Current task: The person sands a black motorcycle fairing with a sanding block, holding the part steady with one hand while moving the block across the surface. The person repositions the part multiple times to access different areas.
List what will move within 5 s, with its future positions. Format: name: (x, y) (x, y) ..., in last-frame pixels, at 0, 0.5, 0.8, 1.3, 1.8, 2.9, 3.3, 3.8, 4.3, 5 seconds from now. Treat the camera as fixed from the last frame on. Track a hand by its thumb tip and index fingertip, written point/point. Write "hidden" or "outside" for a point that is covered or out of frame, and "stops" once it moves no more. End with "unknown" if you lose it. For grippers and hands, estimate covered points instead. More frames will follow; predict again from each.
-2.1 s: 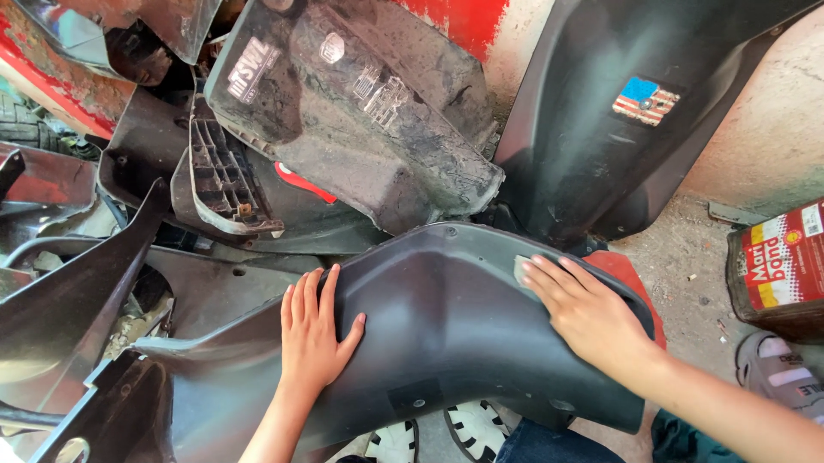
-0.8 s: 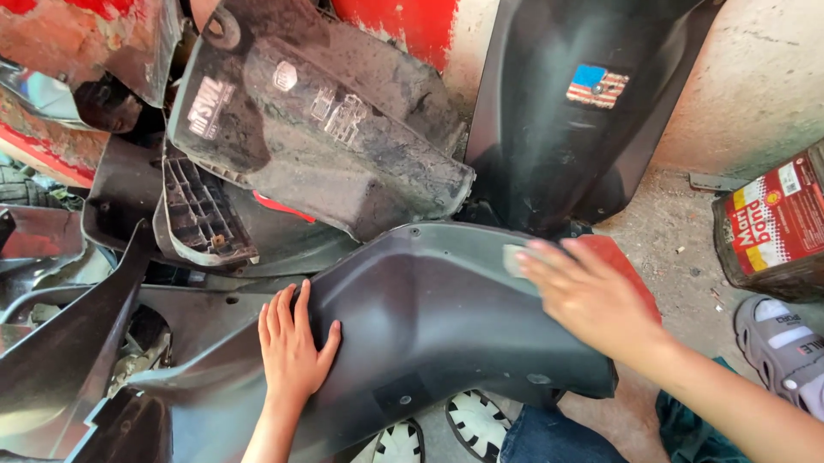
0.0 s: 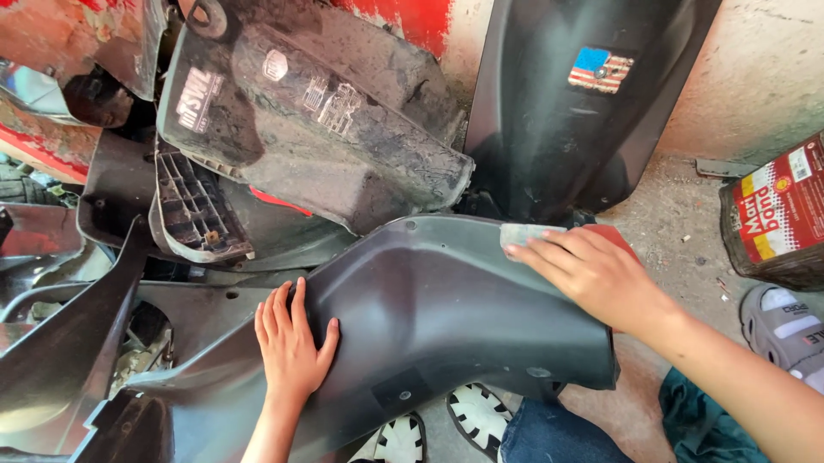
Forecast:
small grey sanding block: (519, 239) (510, 253) (528, 249) (541, 286) (535, 255) (496, 229) (481, 246) (471, 237) (464, 256) (476, 265)
right hand: (557, 275)/(520, 244) (541, 283)/(513, 254) (560, 275)/(533, 257) (577, 305)/(547, 282) (577, 281)/(548, 255) (523, 260)/(500, 233) (498, 271)/(489, 252) (488, 261)/(470, 235) (485, 271)/(470, 249) (509, 284)/(486, 266)

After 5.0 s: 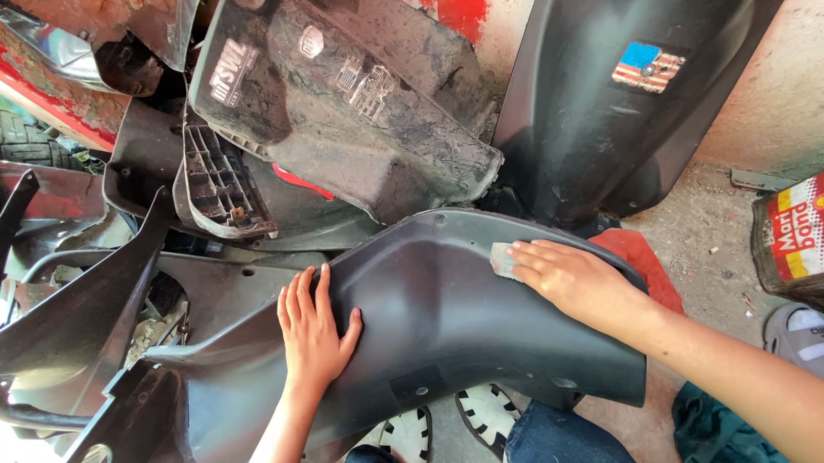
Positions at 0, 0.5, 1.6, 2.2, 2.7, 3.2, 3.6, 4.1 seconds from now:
small grey sanding block: (505, 260) (483, 251) (459, 214) (446, 218) (431, 238) (447, 237) (459, 246) (478, 233)
right hand: (538, 282)/(516, 262) (516, 269)/(496, 250) (484, 240)/(472, 220) (473, 240)/(453, 215) (459, 252)/(436, 231) (470, 261)/(452, 237) (485, 261)/(470, 235) (504, 262)/(487, 236)

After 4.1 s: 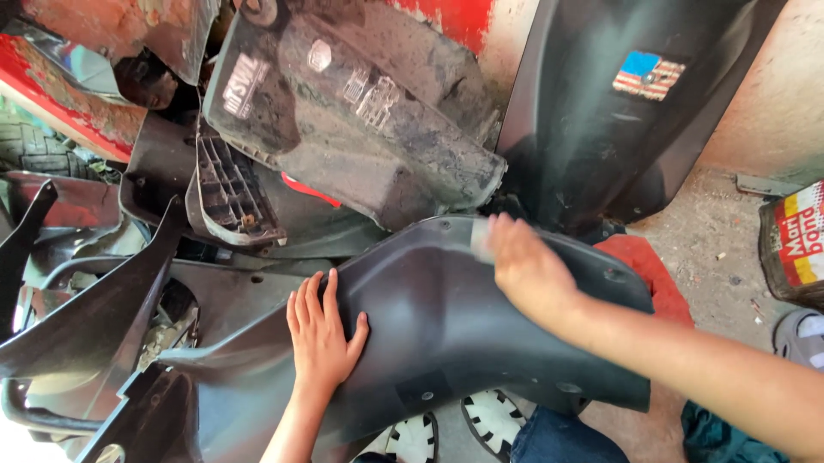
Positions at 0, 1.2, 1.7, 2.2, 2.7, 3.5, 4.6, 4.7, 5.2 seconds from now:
black motorcycle fairing: (412, 345) (407, 339) (408, 340) (405, 339) (407, 343) (421, 320) (460, 310) (451, 303) (439, 285)
small grey sanding block: (483, 238) (505, 233) (512, 268) (529, 239) (550, 273) (629, 315) (421, 156) (397, 147) (625, 92)
left hand: (363, 315)/(329, 272) (359, 311)/(325, 269) (359, 309)/(326, 268) (358, 310)/(325, 268) (358, 312)/(324, 270) (338, 270)/(316, 266) (319, 277)/(321, 276) (327, 284)/(329, 283) (339, 278)/(342, 278)
right hand: (509, 266)/(492, 241) (539, 260)/(518, 227) (547, 282)/(527, 251) (567, 266)/(544, 231) (590, 300)/(561, 263) (657, 321)/(640, 306) (503, 143)/(423, 172) (448, 150)/(394, 168) (705, 80)/(643, 36)

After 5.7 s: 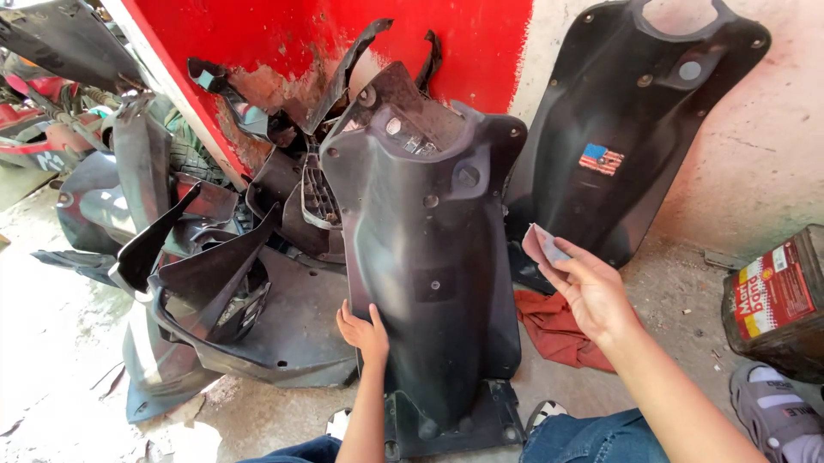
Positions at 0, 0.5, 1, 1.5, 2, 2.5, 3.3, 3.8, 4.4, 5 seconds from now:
black motorcycle fairing: (431, 286) (436, 289) (432, 286) (425, 266) (436, 313) (415, 330) (416, 322) (417, 297) (417, 296) (398, 299)
small grey sanding block: (545, 247) (557, 256) (505, 266) (510, 272) (516, 222) (507, 218) (480, 213) (484, 226) (488, 317) (455, 322)
left hand: (372, 307)/(342, 303) (447, 380)/(391, 344) (423, 430)/(391, 373) (420, 413)/(382, 382) (433, 432)/(397, 406) (434, 445)/(395, 409) (407, 450)/(404, 427) (412, 455)/(408, 423) (407, 460)/(404, 423) (350, 336)/(349, 322)
right hand: (562, 262)/(552, 242) (565, 273)/(564, 249) (518, 276)/(511, 255) (515, 275)/(512, 260) (508, 190)/(527, 170) (493, 184)/(511, 160) (466, 163)/(475, 154) (472, 192)/(503, 146) (485, 300)/(477, 307) (459, 323)/(457, 315)

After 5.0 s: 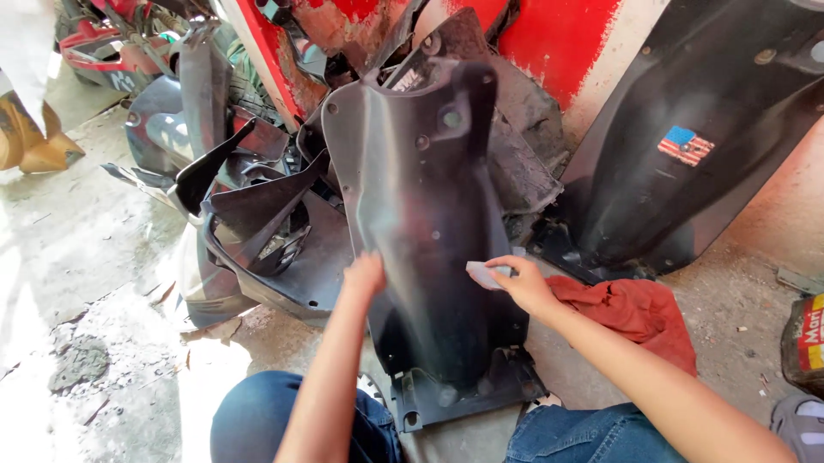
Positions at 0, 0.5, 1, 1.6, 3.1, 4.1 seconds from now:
black motorcycle fairing: (431, 244) (423, 246) (416, 242) (430, 240) (460, 236) (466, 226)
small grey sanding block: (487, 274) (476, 294) (503, 280) (528, 301) (539, 309) (457, 266)
left hand: (379, 274)/(379, 261) (392, 260)/(364, 239) (382, 285)/(354, 295) (391, 282)/(364, 283) (418, 270)/(380, 259) (480, 356)/(425, 312)
right hand: (491, 275)/(489, 267) (474, 298)/(481, 282) (502, 284)/(512, 282) (526, 301)/(532, 301) (538, 307)/(545, 309) (477, 280)/(456, 263)

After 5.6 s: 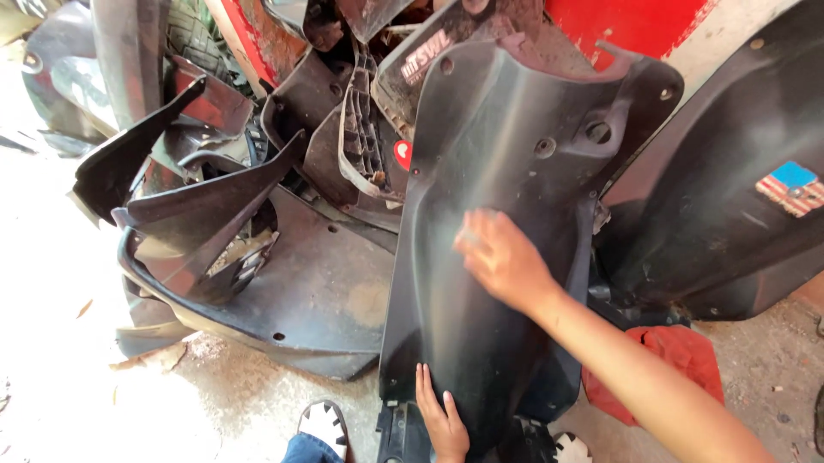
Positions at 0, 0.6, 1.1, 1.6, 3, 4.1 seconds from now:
small grey sanding block: (469, 234) (456, 321) (453, 316) (460, 267) (461, 240) (438, 349)
left hand: (445, 392)/(424, 367) (445, 387)/(423, 362) (443, 387)/(421, 364) (444, 389)/(422, 366) (448, 381)/(423, 357) (393, 294)/(380, 282)
right hand: (466, 269)/(458, 250) (463, 337)/(451, 312) (465, 325)/(451, 304) (469, 308)/(454, 285) (459, 272)/(446, 251) (448, 372)/(435, 356)

